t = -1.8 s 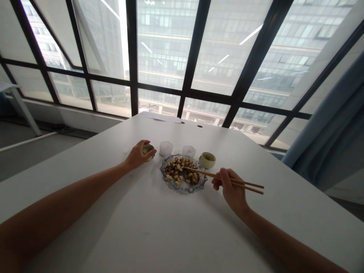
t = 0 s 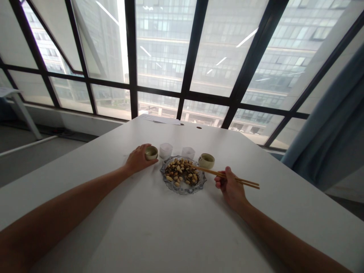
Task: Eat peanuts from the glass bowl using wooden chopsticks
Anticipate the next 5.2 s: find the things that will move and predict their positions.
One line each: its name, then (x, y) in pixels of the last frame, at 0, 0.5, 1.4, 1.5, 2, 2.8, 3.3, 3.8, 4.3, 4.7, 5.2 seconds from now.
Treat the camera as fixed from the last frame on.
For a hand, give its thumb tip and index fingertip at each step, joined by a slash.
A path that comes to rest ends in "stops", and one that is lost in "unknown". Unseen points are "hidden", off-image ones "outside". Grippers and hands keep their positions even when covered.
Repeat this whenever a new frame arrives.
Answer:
pair of wooden chopsticks: (226, 177) (226, 182) (224, 183) (224, 182) (230, 174) (234, 169) (227, 170) (223, 172) (227, 171) (223, 162) (240, 174)
glass bowl of nuts: (183, 174) (183, 174) (183, 174) (183, 174) (183, 174) (183, 174) (183, 174) (183, 174) (183, 174) (183, 174) (186, 191)
left hand: (157, 160)/(151, 146) (157, 155)/(149, 143) (168, 154)/(173, 140) (168, 154)/(170, 140) (189, 156)/(188, 142) (188, 155)/(190, 142) (183, 159)/(186, 145) (183, 157)/(184, 144) (184, 156)/(185, 144) (189, 159)/(189, 144) (172, 175)/(174, 164)
right hand: (226, 166)/(220, 174) (222, 172)/(215, 178) (223, 173)/(213, 178) (224, 172)/(214, 178) (232, 165)/(222, 170) (234, 158)/(223, 166) (225, 160)/(217, 169) (218, 164)/(214, 172) (223, 163)/(218, 171) (218, 155)/(214, 162) (237, 158)/(227, 174)

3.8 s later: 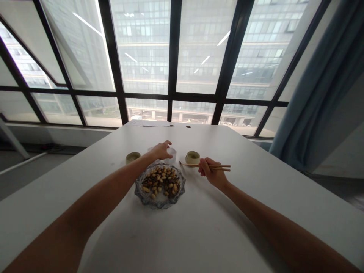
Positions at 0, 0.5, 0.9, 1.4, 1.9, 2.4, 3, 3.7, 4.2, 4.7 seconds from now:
pair of wooden chopsticks: (206, 167) (209, 165) (204, 157) (214, 166) (211, 162) (195, 161) (193, 160) (191, 166) (201, 156) (205, 156)
green ceramic cup: (133, 159) (133, 159) (133, 159) (133, 159) (133, 159) (136, 158) (141, 157) stops
glass bowl of nuts: (160, 185) (160, 185) (160, 185) (156, 190) (169, 181) (161, 179) stops
left hand: (171, 157)/(172, 145) (172, 157)/(172, 145) (177, 159)/(176, 144) (157, 176)/(161, 165) (161, 162)/(164, 156) (143, 155)/(135, 149) (148, 157)/(141, 150) (148, 157)/(141, 150) (150, 159)/(145, 150) (162, 170)/(165, 162)
right hand: (200, 160)/(199, 168) (204, 158)/(202, 166) (199, 151)/(197, 158) (209, 152)/(206, 168) (197, 154)/(203, 167) (186, 153)/(189, 163) (189, 149)/(189, 161) (183, 157)/(185, 169) (191, 149)/(194, 158) (194, 146)/(196, 158)

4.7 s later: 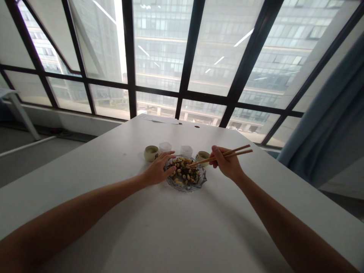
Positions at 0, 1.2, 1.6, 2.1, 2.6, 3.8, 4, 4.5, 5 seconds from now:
pair of wooden chopsticks: (221, 157) (203, 166) (207, 164) (207, 165) (210, 162) (219, 157) stops
left hand: (174, 166)/(177, 158) (168, 168)/(173, 156) (167, 168)/(173, 156) (168, 168)/(173, 156) (168, 167)/(174, 156) (159, 156)/(152, 146) (158, 157)/(152, 145) (156, 155)/(151, 144) (155, 152)/(147, 144)
right hand: (212, 146)/(210, 158) (194, 161)/(196, 170) (199, 156)/(199, 168) (198, 158)/(199, 169) (200, 153)/(200, 165) (210, 149)/(207, 157) stops

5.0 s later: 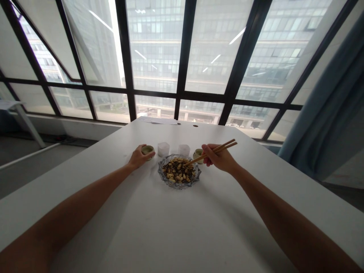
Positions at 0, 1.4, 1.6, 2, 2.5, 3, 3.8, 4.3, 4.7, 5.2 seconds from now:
pair of wooden chopsticks: (213, 152) (226, 143) (222, 146) (218, 146) (217, 150) (215, 152) (211, 151) (199, 159) (202, 157) (203, 156)
left hand: (154, 152)/(147, 146) (186, 152)/(190, 137) (189, 152)/(191, 138) (188, 154)/(188, 141) (176, 148)/(174, 143) (168, 151)/(166, 144) (165, 151)/(163, 143) (165, 152)/(164, 143) stops
right hand: (202, 145)/(203, 156) (219, 133)/(216, 144) (214, 138)/(212, 148) (213, 139)/(210, 148) (205, 144)/(208, 157) (204, 147)/(207, 158) (203, 143)/(201, 154) (194, 151)/(193, 159) (197, 148)/(195, 158) (201, 145)/(198, 156)

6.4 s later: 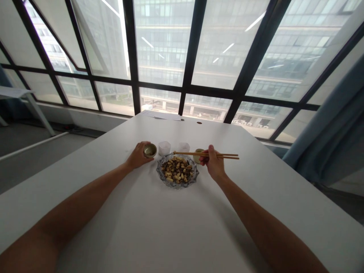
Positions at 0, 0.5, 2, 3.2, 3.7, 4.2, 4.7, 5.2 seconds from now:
pair of wooden chopsticks: (206, 155) (203, 159) (209, 175) (198, 182) (209, 174) (209, 174) (211, 173) (214, 173)
right hand: (210, 145)/(203, 155) (205, 148)/(196, 157) (203, 168)/(200, 173) (190, 177)/(190, 179) (210, 165)/(204, 170) (210, 166)/(203, 171) (213, 165)/(206, 170) (217, 164)/(209, 168)

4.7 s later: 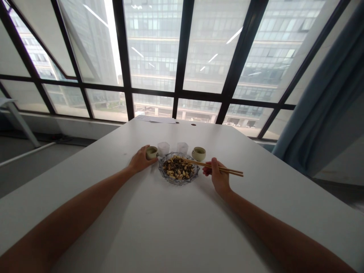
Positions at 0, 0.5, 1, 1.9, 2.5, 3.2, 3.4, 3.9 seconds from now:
pair of wooden chopsticks: (212, 166) (214, 166) (209, 176) (214, 168) (213, 168) (211, 168) (211, 169) (222, 160)
left hand: (157, 158)/(151, 146) (157, 159)/(150, 146) (157, 159)/(150, 146) (153, 154)/(143, 144) (167, 150)/(165, 140) (162, 151)/(169, 138) (163, 150)/(171, 138) (177, 146)/(176, 139)
right hand: (213, 158)/(207, 164) (217, 157)/(209, 163) (202, 172)/(199, 175) (214, 159)/(206, 165) (213, 159)/(205, 165) (213, 159)/(205, 165) (212, 159)/(205, 165) (222, 151)/(214, 159)

